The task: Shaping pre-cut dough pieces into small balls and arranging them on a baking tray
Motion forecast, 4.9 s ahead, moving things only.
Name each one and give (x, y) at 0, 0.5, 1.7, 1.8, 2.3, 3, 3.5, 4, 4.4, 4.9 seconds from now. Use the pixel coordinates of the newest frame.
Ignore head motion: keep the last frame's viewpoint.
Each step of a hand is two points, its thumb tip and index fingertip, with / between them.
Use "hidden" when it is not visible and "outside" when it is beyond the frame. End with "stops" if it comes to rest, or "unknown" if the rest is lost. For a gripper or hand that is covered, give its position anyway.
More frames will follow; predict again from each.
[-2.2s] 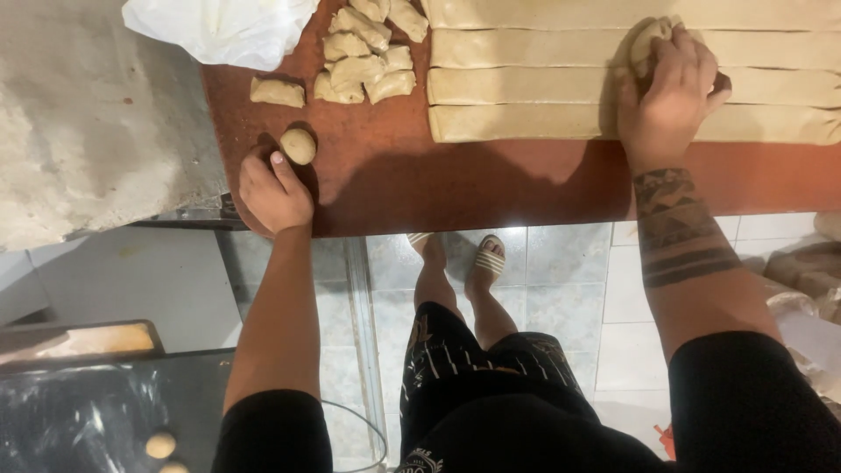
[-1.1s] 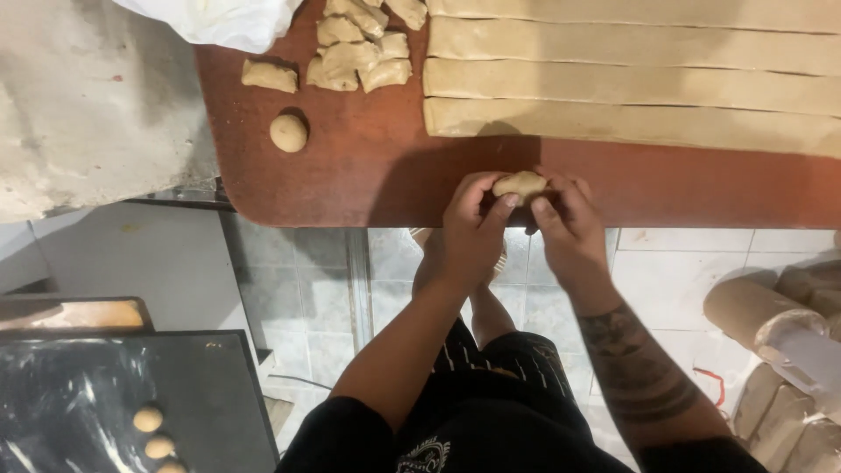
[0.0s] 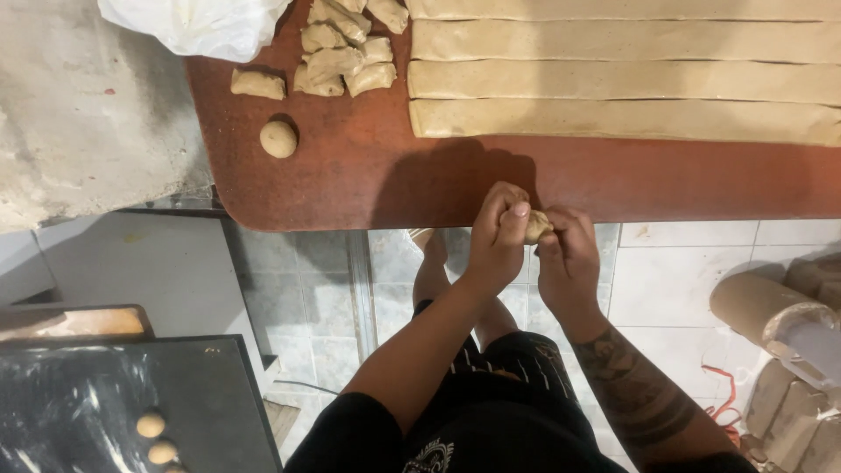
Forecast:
small dough ball: (535, 226) (535, 212) (502, 219) (506, 225) (537, 216) (570, 206) (570, 196) (581, 185) (582, 189) (582, 194)
left hand: (523, 206)/(524, 223) (499, 207)/(514, 204) (461, 197)/(488, 209) (471, 205)/(494, 218) (417, 171)/(420, 169) (395, 159)/(382, 169) stops
right hand: (546, 226)/(540, 216) (571, 218)/(564, 220) (529, 226)/(511, 205) (514, 239)/(513, 211) (559, 174)/(570, 178) (549, 201)/(590, 194) (575, 176)/(586, 187) (574, 184)/(586, 172) (577, 198)/(601, 201) (588, 176)/(607, 182)

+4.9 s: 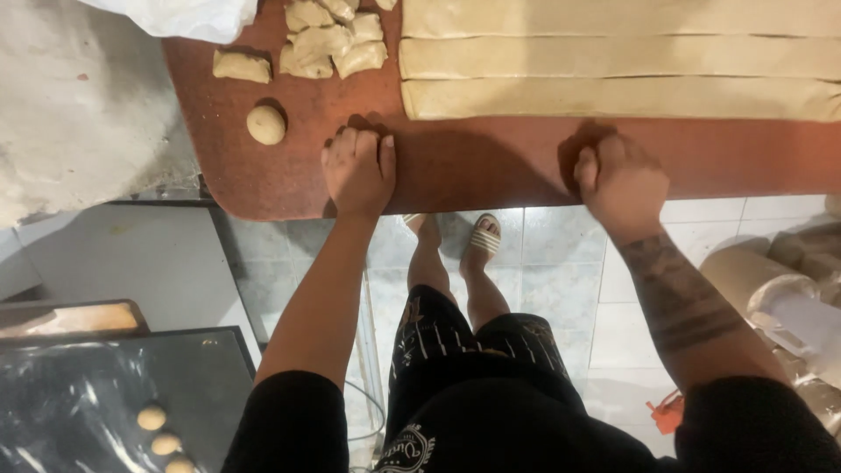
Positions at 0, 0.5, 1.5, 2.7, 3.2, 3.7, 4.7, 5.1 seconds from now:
small dough ball: (582, 172) (582, 178) hidden hidden hidden (504, 153) (412, 369) (398, 306)
left hand: (390, 137)/(376, 146) (391, 138)/(376, 149) (391, 137)/(376, 148) (389, 135)/(375, 149) (388, 137)/(376, 142) (529, 158)/(526, 133) (424, 361)/(414, 356) (411, 307)/(399, 294)
right hand: (587, 153)/(607, 159) (560, 178)/(585, 160) (584, 170)/(602, 154) (555, 142)/(581, 138) (569, 147)/(584, 157) (547, 132)/(538, 124) outside outside

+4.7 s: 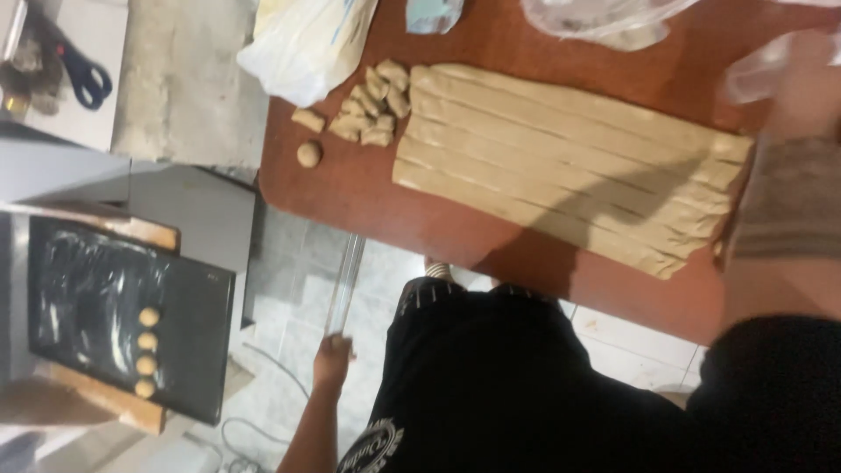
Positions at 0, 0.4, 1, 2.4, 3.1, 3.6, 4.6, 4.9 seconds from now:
small dough ball: (338, 342) (345, 292) (305, 287) (376, 284) (466, 260) (508, 254) hidden hidden
clear spray bottle with blue and white top: (773, 68) (642, 263) (492, 350) (714, 83) hidden hidden hidden hidden
left hand: (346, 337)/(344, 336) (351, 294)/(351, 286) (311, 288)/(309, 281) (382, 280)/(380, 270) (461, 245)/(459, 237) (369, 196)/(359, 194) stops
right hand: (802, 41)/outside (682, 271)/(664, 229) (497, 345)/(508, 329) (757, 74)/(801, 62) (462, 271)/(472, 238) (505, 260)/(521, 250) (556, 261)/(574, 263) (563, 257)/(582, 261)

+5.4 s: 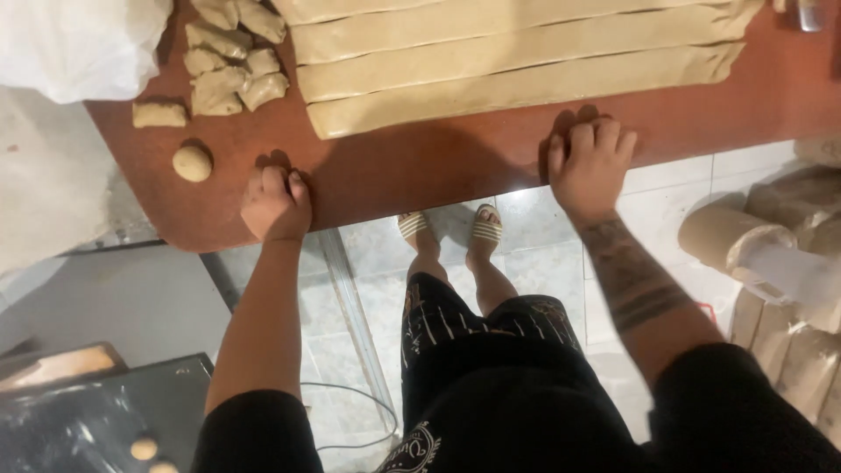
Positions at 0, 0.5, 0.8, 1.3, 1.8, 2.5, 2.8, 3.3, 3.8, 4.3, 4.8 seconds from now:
right hand: (567, 135)/(586, 131) (668, 125)/(684, 114) (647, 133)/(656, 130) (662, 135)/(679, 124) (709, 110)/(730, 97) (701, 104)/(713, 102) (714, 100)/(737, 87) (687, 133)/(706, 116) (689, 114)/(708, 102) (684, 118)/(703, 110) (679, 120)/(704, 106)

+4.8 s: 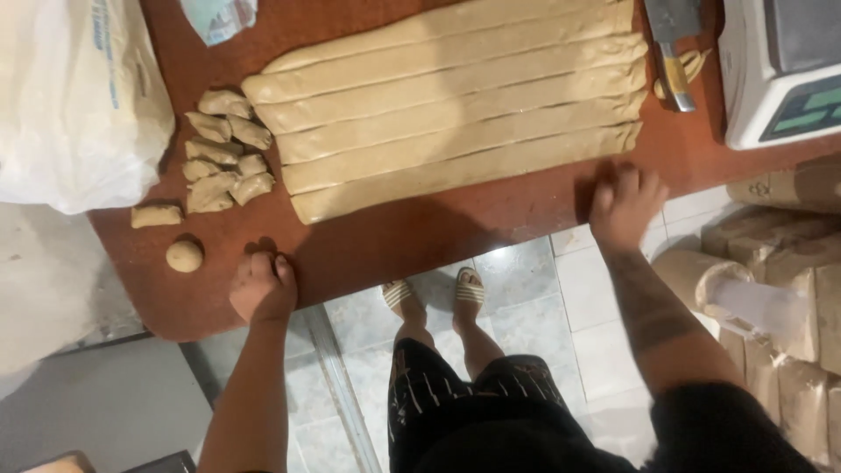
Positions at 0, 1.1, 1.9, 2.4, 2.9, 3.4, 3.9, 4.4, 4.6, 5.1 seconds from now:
right hand: (610, 184)/(626, 172) (649, 153)/(653, 163) (625, 174)/(637, 167) (614, 190)/(628, 182) (614, 178)/(625, 167) (634, 172)/(647, 157) (609, 184)/(626, 169) (633, 166)/(651, 159) (610, 189)/(620, 175) (631, 158)/(638, 153)

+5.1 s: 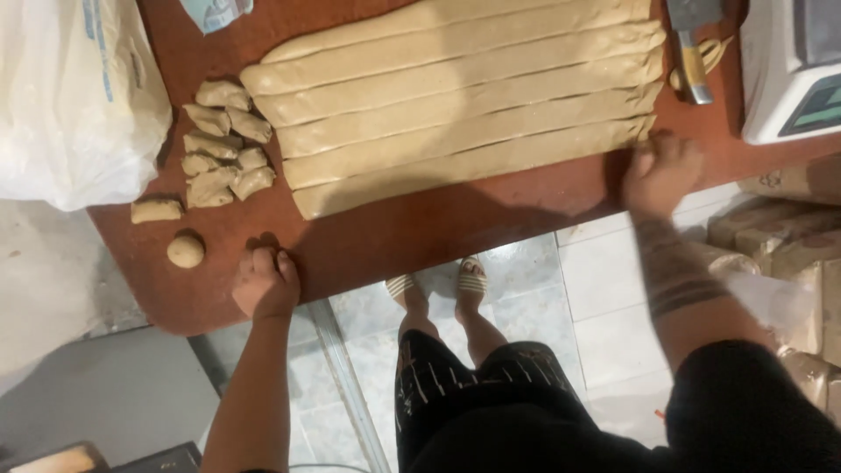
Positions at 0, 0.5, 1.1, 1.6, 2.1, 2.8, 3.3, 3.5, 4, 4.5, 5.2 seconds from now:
right hand: (648, 151)/(655, 146) (622, 186)/(639, 178) (617, 179)/(629, 176) (649, 160)/(659, 158) (624, 172)/(635, 170) (622, 174)/(638, 164) (649, 160)/(663, 150) (630, 179)/(648, 167) (637, 157)/(650, 147) (621, 176)/(632, 175) (634, 172)/(662, 156)

